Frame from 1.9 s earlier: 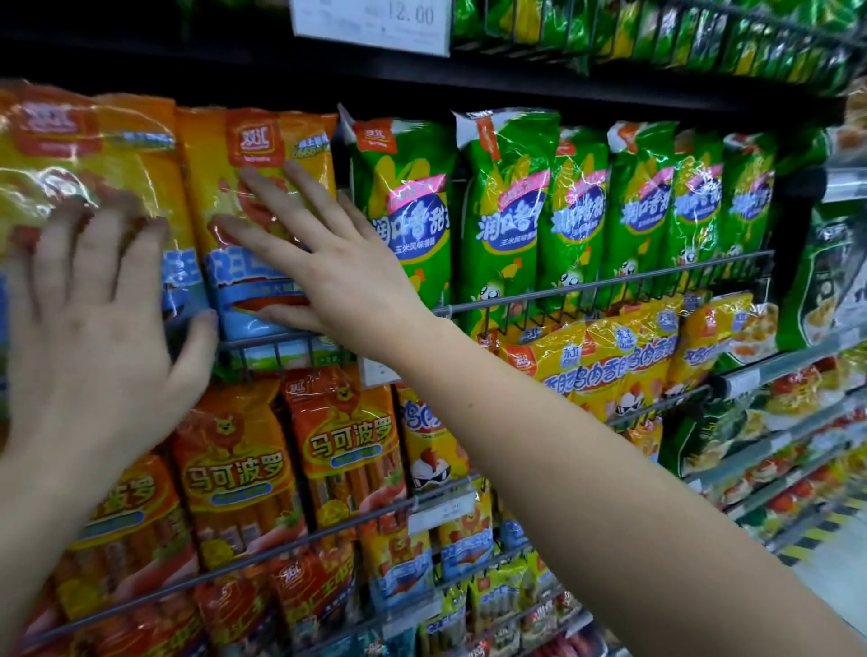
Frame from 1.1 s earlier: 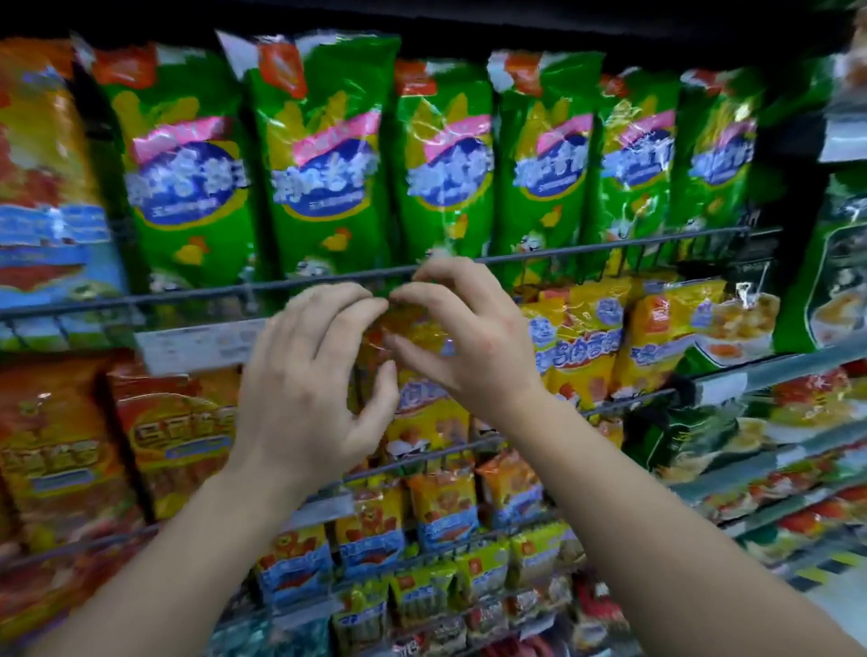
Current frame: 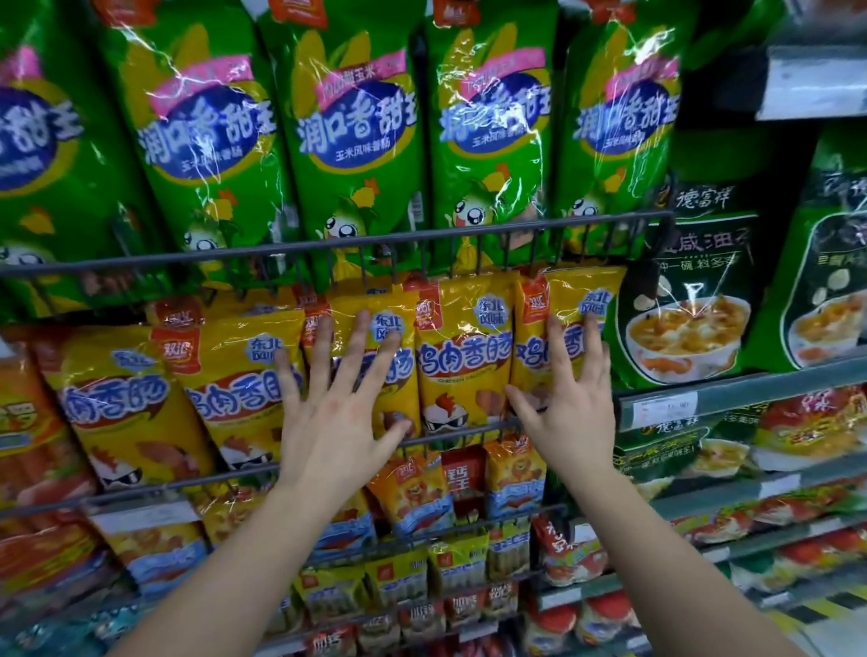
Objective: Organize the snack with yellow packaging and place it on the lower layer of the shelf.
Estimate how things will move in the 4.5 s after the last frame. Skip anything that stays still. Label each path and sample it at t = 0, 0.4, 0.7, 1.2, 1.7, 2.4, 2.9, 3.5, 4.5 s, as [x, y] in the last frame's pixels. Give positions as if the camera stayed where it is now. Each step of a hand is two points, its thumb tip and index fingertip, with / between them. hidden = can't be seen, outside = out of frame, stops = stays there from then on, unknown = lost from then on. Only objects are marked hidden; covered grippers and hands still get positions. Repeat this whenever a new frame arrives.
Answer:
left hand: [413, 418]/[389, 326] [426, 413]/[392, 318] [428, 407]/[397, 313] [426, 409]/[398, 314] [408, 412]/[385, 331] [400, 530]/[381, 466] [440, 545]/[413, 501] [505, 496]/[476, 480] [510, 482]/[487, 480]
right hand: [507, 385]/[555, 317] [514, 378]/[548, 308] [516, 380]/[545, 307] [519, 385]/[543, 311] [536, 393]/[561, 320] [514, 503]/[535, 458] [524, 518]/[553, 480] [536, 495]/[542, 480] [544, 485]/[548, 488]

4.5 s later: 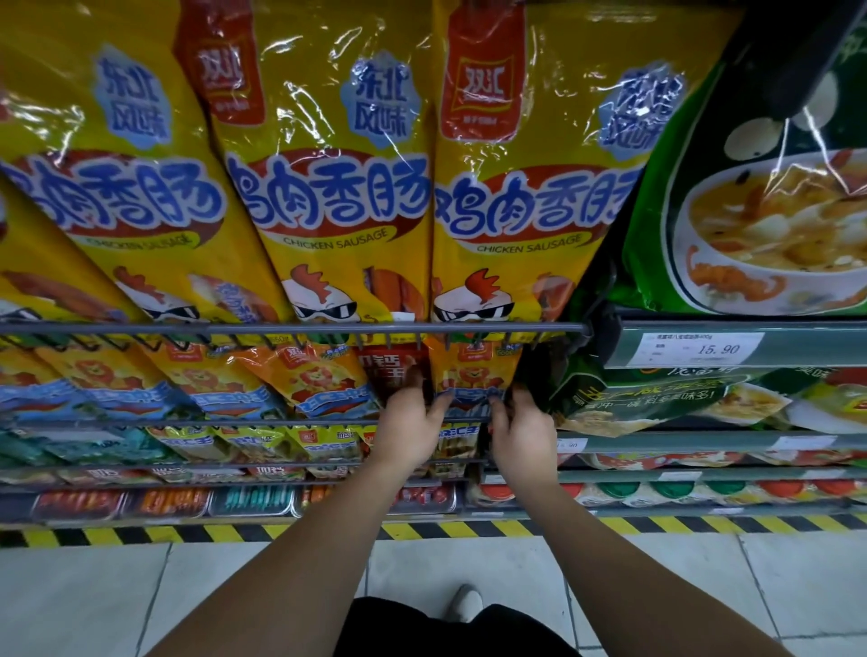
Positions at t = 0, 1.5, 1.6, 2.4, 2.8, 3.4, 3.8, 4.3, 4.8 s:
small orange-yellow sausage pack with blue label: [320, 383] [321, 373] [326, 373] [373, 377] [378, 376] stops
small orange-yellow sausage pack with blue label: [217, 383] [217, 383] [217, 383] [217, 383] [217, 383] [217, 383] [210, 379] [226, 375] [247, 374]
left hand: [450, 384]/[427, 374] [306, 388]/[299, 394] [308, 388]/[302, 389] [344, 380]/[333, 367] [345, 381]/[333, 366] [318, 389]/[309, 374] [211, 394]/[202, 390] [197, 385]/[196, 398] [216, 372]/[221, 367]
right hand: [496, 395]/[502, 398] [355, 389]/[369, 398] [362, 390]/[375, 395] [398, 390]/[406, 394] [400, 393]/[414, 396] [408, 409]/[421, 398] [298, 413]/[316, 386] [247, 390]/[267, 398] [277, 382]/[284, 389]

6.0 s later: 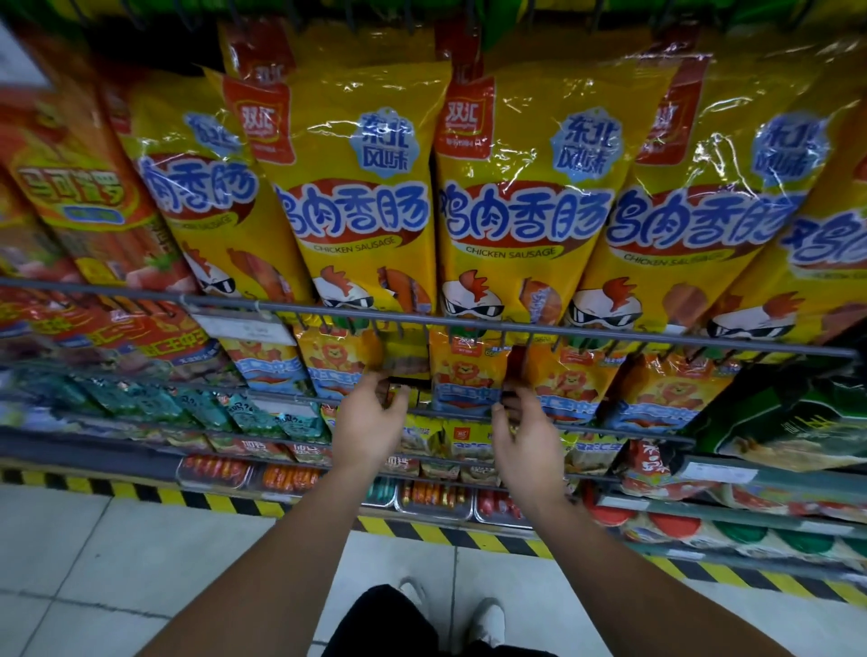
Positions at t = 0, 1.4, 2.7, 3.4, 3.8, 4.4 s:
small orange-yellow sausage pack with blue label: [339, 362] [366, 366] [380, 370] [397, 373] stops
small orange-yellow sausage pack with blue label: [266, 362] [266, 362] [266, 362] [267, 360] [276, 360] [284, 364]
left hand: [405, 381]/[384, 373] [329, 356]/[327, 363] [327, 361]/[328, 364] [238, 359]/[241, 358] [249, 353]/[253, 348] [262, 356]/[263, 348]
right hand: [498, 402]/[508, 383] [382, 367]/[394, 360] [399, 376]/[402, 378] [287, 365]/[296, 387] [303, 361]/[314, 357] [314, 361]/[324, 354]

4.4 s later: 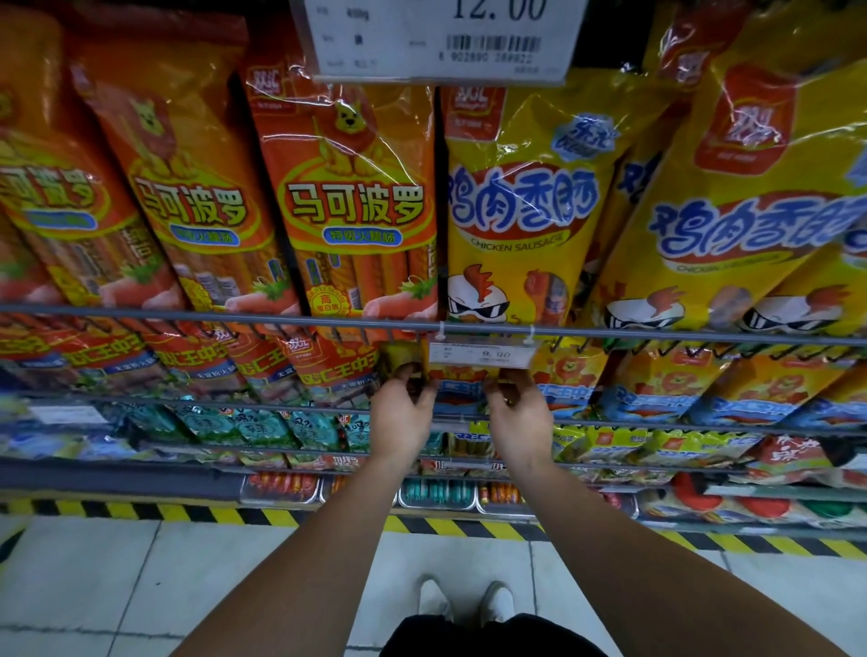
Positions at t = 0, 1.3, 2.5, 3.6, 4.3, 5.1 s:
red sausage pack: [336, 366] [347, 360] [382, 360] [382, 364] [389, 369] [389, 369]
red sausage pack: [264, 364] [264, 364] [264, 364] [264, 364] [274, 361] [290, 360]
left hand: [435, 376]/[422, 365] [319, 376]/[316, 389] [346, 360]/[344, 358] [349, 371]/[341, 387] [259, 374]/[246, 379] [258, 363]/[262, 362]
right hand: [494, 378]/[495, 369] [361, 376]/[379, 385] [407, 364]/[413, 369] [405, 372]/[413, 415] [291, 383]/[307, 390] [315, 368]/[332, 374]

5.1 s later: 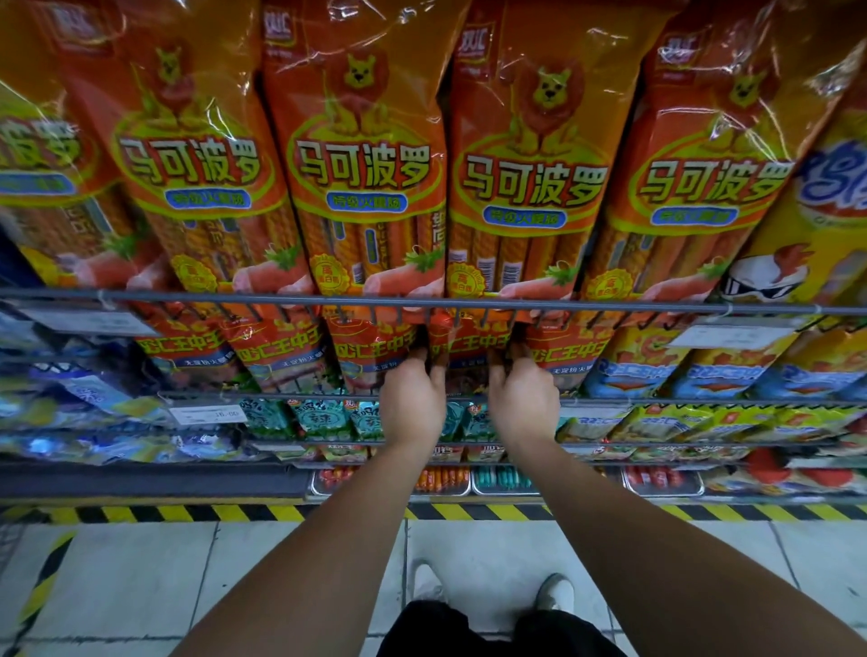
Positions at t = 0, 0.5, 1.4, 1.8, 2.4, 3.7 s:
red sausage pack: [282, 352] [282, 352] [279, 341] [287, 344] [295, 340] [302, 342]
left hand: [437, 354]/[430, 353] [440, 348]/[430, 359] [302, 385]/[281, 373] [247, 369]/[235, 360] [245, 360]/[255, 379] [257, 359]/[256, 389]
right hand: [498, 356]/[506, 362] [496, 354]/[500, 384] [407, 402]/[405, 380] [292, 389]/[323, 366] [313, 363]/[323, 367] [314, 358]/[326, 383]

